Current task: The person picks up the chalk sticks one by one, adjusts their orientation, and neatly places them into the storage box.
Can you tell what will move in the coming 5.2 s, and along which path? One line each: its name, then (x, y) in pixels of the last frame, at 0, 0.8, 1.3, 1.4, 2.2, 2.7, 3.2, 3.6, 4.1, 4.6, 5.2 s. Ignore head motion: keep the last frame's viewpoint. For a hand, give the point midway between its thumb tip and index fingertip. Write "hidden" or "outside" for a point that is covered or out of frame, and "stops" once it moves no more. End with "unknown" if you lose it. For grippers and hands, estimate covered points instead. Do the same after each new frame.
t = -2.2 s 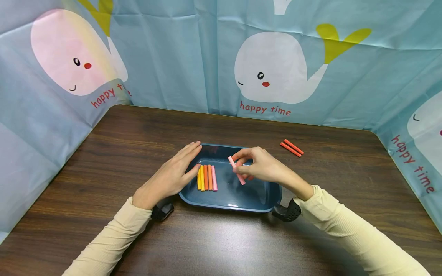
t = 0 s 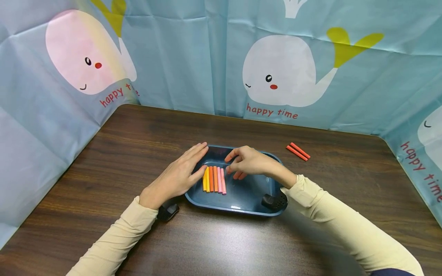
right hand: (222, 167) (242, 158) (261, 154) (264, 152) (281, 146) (288, 147) (290, 150) (289, 156) (290, 154) (290, 151) (288, 148)

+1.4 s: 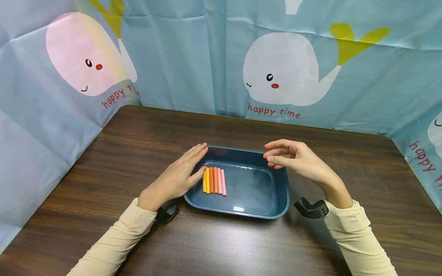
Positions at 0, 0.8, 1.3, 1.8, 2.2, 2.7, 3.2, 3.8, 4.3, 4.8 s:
red chalk stick: (298, 154) (298, 154) (298, 154) (298, 154) (297, 155) (297, 155) (296, 153) (295, 150) (290, 147) (279, 150)
right hand: (264, 153) (282, 147) (289, 148) (292, 151) (291, 156) (292, 155) (292, 152) (290, 149) (284, 144) (273, 147)

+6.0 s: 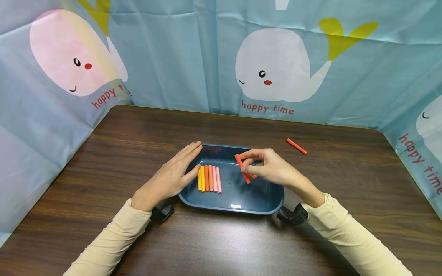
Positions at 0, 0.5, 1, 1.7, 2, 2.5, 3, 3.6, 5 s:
red chalk stick: (242, 169) (235, 175) (230, 179) (222, 182) stops
right hand: (236, 165) (229, 171) (223, 176) (221, 177) (221, 177) (226, 177) (236, 171) (245, 167) (273, 143)

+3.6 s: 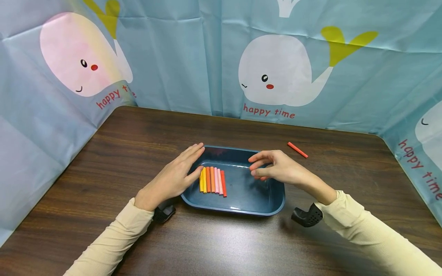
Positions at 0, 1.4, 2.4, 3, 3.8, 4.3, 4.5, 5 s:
right hand: (247, 168) (275, 146) (287, 146) stops

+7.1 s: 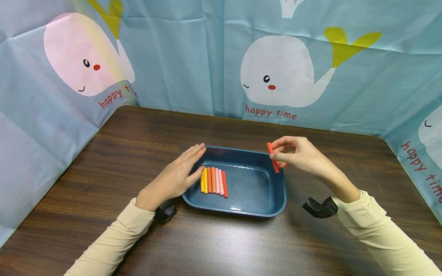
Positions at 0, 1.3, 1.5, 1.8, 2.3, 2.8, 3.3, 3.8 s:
red chalk stick: (274, 157) (244, 163) (241, 165) (238, 169) (232, 176) (230, 180) stops
right hand: (266, 154) (237, 159) (235, 162) (232, 164) (227, 173) (226, 177) (225, 177) (229, 172)

